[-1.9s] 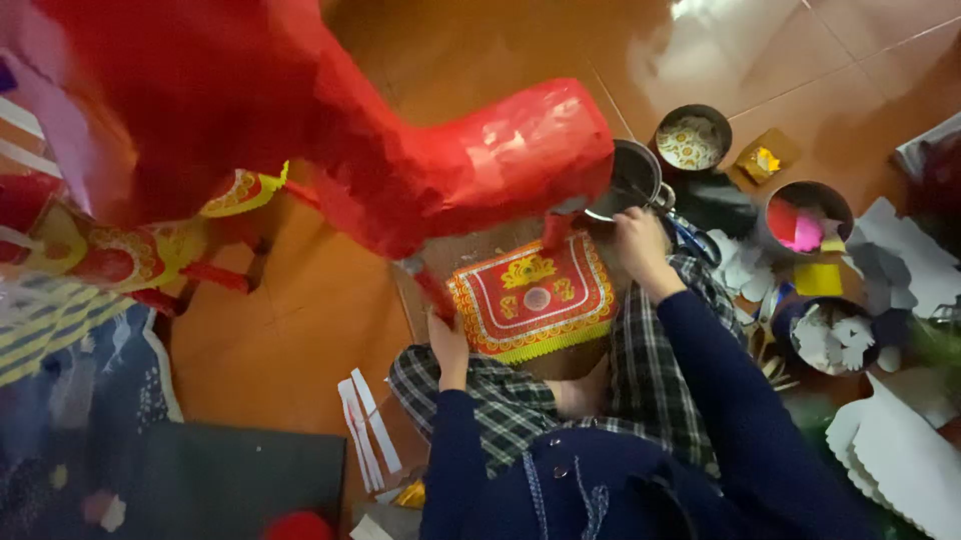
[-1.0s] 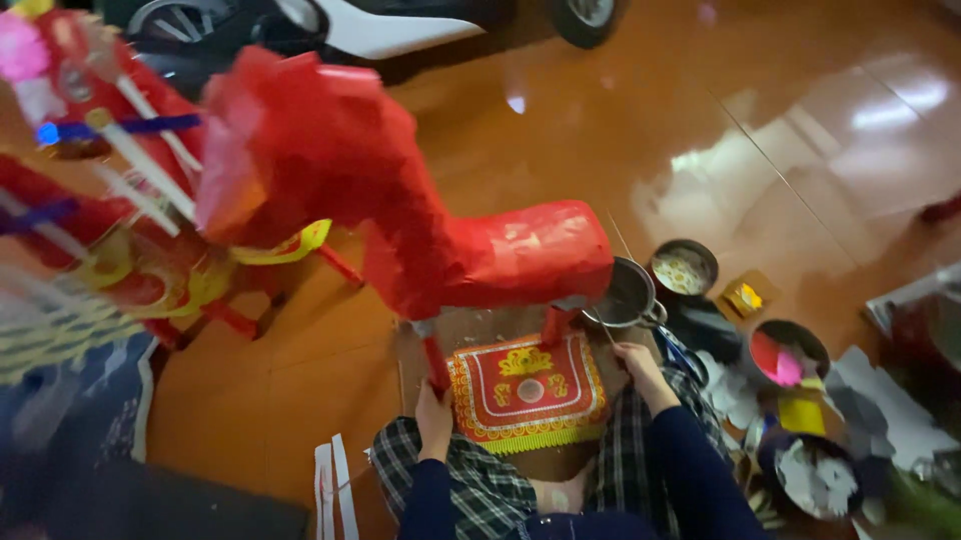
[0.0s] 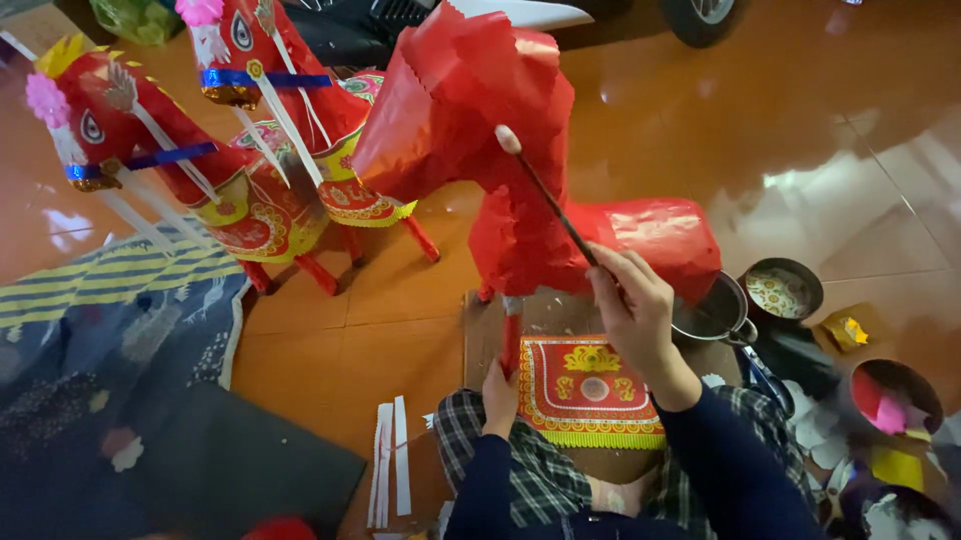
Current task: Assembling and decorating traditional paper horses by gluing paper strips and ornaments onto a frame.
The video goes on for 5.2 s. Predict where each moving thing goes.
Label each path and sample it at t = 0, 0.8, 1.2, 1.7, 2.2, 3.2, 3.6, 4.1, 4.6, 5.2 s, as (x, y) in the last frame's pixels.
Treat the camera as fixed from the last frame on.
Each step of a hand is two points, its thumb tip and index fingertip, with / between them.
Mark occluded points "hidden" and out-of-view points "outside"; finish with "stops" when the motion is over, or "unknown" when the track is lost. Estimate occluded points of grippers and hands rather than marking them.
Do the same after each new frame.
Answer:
thin wooden glue brush: (553, 204) (574, 312) (660, 317) (723, 304) (554, 316) (737, 302) (711, 304) (723, 304) (698, 346) (618, 408)
left hand: (519, 369)/(501, 353) (521, 367)/(507, 354) (527, 366)/(507, 352) (525, 368)/(505, 357) (528, 367)/(512, 357) (534, 367)/(510, 355) (532, 366)/(509, 356) (524, 374)/(498, 362) (568, 410)/(564, 392) (565, 435)/(564, 402)
right hand: (593, 266)/(588, 247) (600, 351)/(594, 340) (658, 364)/(655, 348) (702, 350)/(712, 343) (543, 356)/(549, 347) (718, 348)/(720, 337) (699, 349)/(705, 339) (728, 328)/(723, 328) (733, 393)/(721, 378) (650, 442)/(637, 434)

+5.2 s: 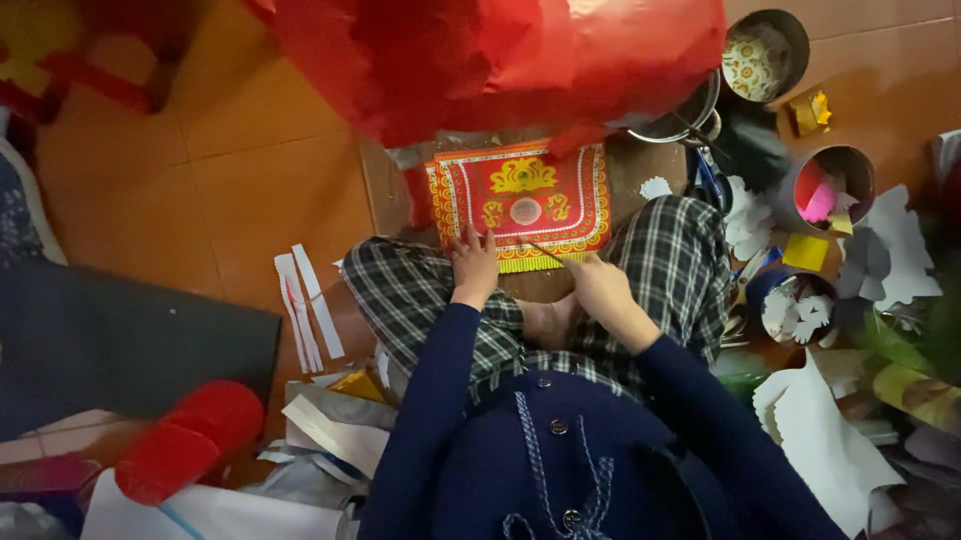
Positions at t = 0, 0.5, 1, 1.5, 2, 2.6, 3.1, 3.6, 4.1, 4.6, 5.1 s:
thin wooden glue brush: (547, 252) (555, 245) (553, 178) (637, 225) (632, 220) (617, 137) (673, 145) stops
forked white paper strip: hidden hidden hidden (296, 312) (293, 310) (259, 313) (369, 364) (326, 249) (213, 106) (250, 132) (180, 48)
left hand: (490, 268)/(487, 232) (481, 259)/(486, 237) (381, 273)/(376, 265) (301, 277)/(295, 269) (290, 255)/(282, 254) (211, 298)/(225, 307) (357, 313)/(346, 289) unknown
right hand: (579, 276)/(565, 267) (580, 269)/(568, 245) (562, 222)/(552, 198) (621, 280)/(625, 270) (640, 267)/(643, 258) (651, 182)/(638, 153) (379, 350)/(357, 325) (137, 201)/(179, 190) unknown

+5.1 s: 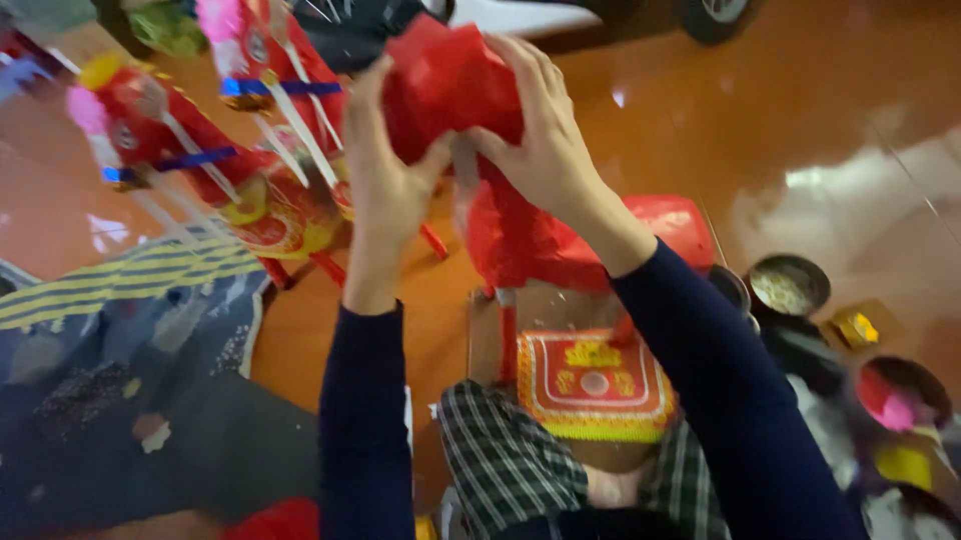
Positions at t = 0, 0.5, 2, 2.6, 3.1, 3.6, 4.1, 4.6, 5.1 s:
wing-shaped paper ornament: hidden hidden hidden (645, 385) (674, 329) (663, 337) (594, 352) (501, 283) (463, 134)
left hand: (456, 134)/(388, 64) (424, 328)/(402, 323) (517, 400)/(514, 398) (649, 399)/(649, 383) (606, 393)/(607, 385) (586, 394)/(589, 388) (581, 355)/(576, 350) (493, 307)/(476, 294) (460, 146)/(360, 66)
right hand: (474, 128)/(490, 40) (812, 362)/(813, 368) (747, 366)/(748, 363) (657, 390)/(666, 364) (670, 313)/(673, 314) (673, 337)/(673, 315) (620, 345)/(610, 321) (527, 261)/(522, 260) (466, 117)/(485, 113)

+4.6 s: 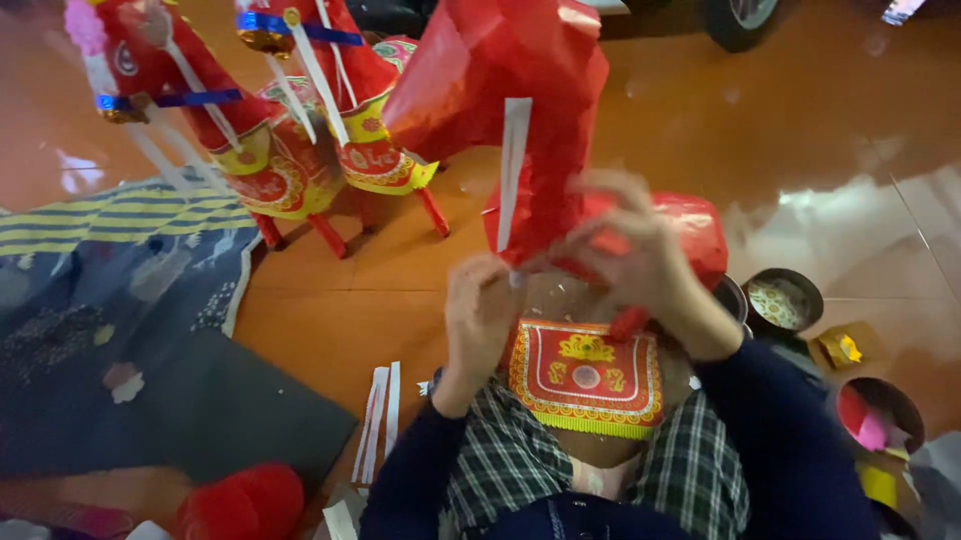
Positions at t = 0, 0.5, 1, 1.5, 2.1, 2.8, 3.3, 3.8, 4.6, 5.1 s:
thin wooden glue brush: (717, 329) (717, 329) (717, 329) (717, 329) (717, 329) (717, 329) (717, 329) (717, 329) (708, 321) (671, 343)
wing-shaped paper ornament: (538, 264) (530, 102) (533, 99) hidden hidden hidden (542, 95) stops
yellow fringed paper mane: hidden hidden hidden hidden outside (468, 381) (542, 375) (623, 366) (562, 360) (562, 370)
stack of white-backed yellow paper strips: hidden hidden hidden (363, 538) outside (458, 432) (363, 463) hidden hidden hidden
left hand: (525, 287)/(509, 273) (518, 116)/(432, 13) (501, 125)/(433, 21) (315, 408)/(310, 403) outside (470, 409)/(461, 411) (403, 438)/(397, 405) unknown
right hand: (570, 244)/(567, 242) (536, 84)/(559, 82) (556, 77)/(583, 37) (633, 343)/(632, 337) (573, 401)/(576, 407) (469, 398)/(472, 384) (559, 366)/(562, 361) (608, 371)/(622, 359) (709, 334)/(711, 327) (674, 361)/(669, 358)

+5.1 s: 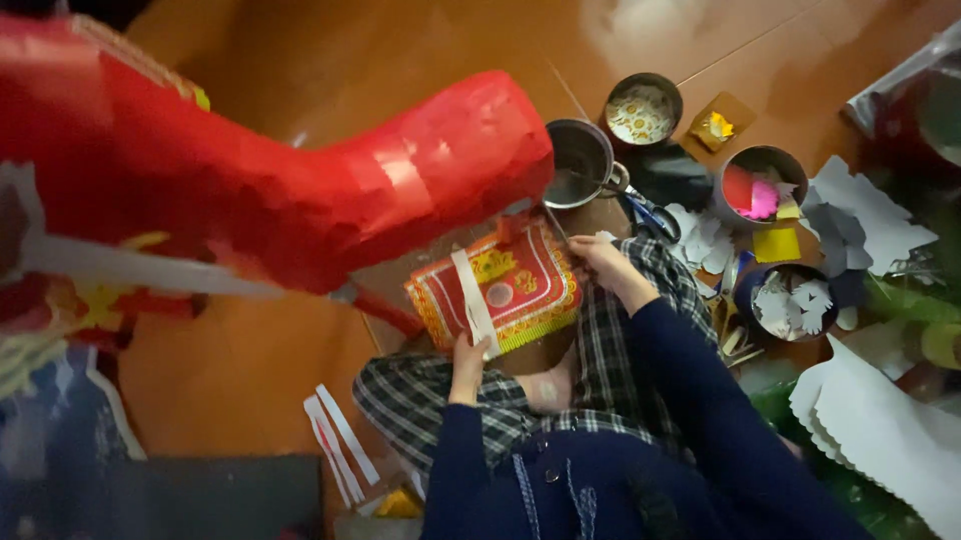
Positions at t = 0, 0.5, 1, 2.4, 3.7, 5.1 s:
thin wooden glue brush: (556, 225) (525, 317) (483, 298) (514, 328) (482, 314) (585, 234)
left hand: (490, 332)/(473, 323) (502, 332)/(482, 319) (503, 334)/(486, 324) (499, 330)/(484, 323) (491, 331)/(494, 329) (492, 343)/(486, 332)
right hand: (565, 244)/(560, 240) (560, 331)/(554, 320) (523, 312)/(510, 302) (569, 360)/(555, 341) (528, 334)/(511, 316) (621, 281)/(618, 262)

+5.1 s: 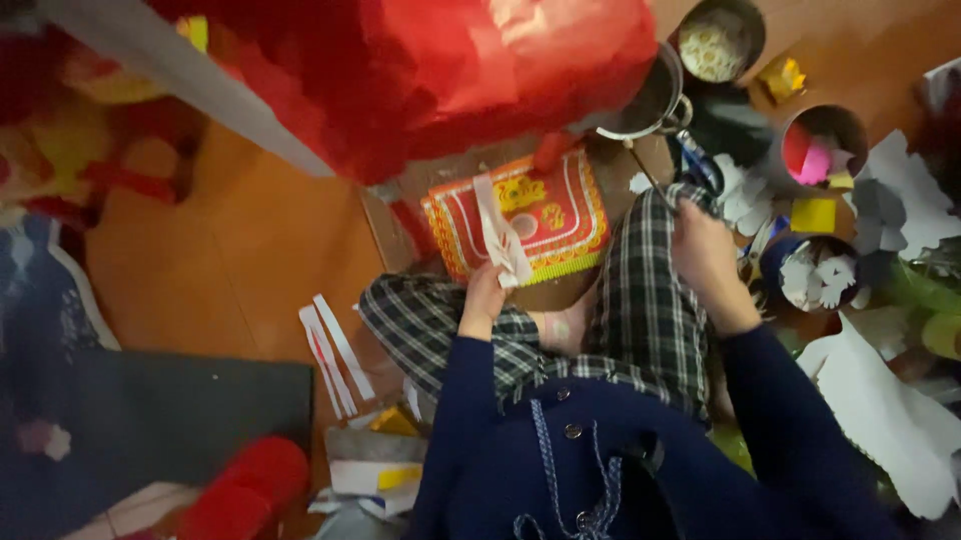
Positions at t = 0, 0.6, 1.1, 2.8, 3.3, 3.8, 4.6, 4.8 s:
thin wooden glue brush: (649, 175) (653, 136) (653, 136) (653, 136) (653, 136) (653, 136) hidden hidden
yellow fringed paper mane: (500, 233) (509, 275) (517, 289) hidden hidden hidden outside outside
left hand: (514, 280)/(509, 268) (496, 260)/(509, 254) (508, 326)/(505, 296) unknown
right hand: (671, 233)/(670, 212) (518, 278)/(514, 271) (537, 251)/(537, 249) unknown

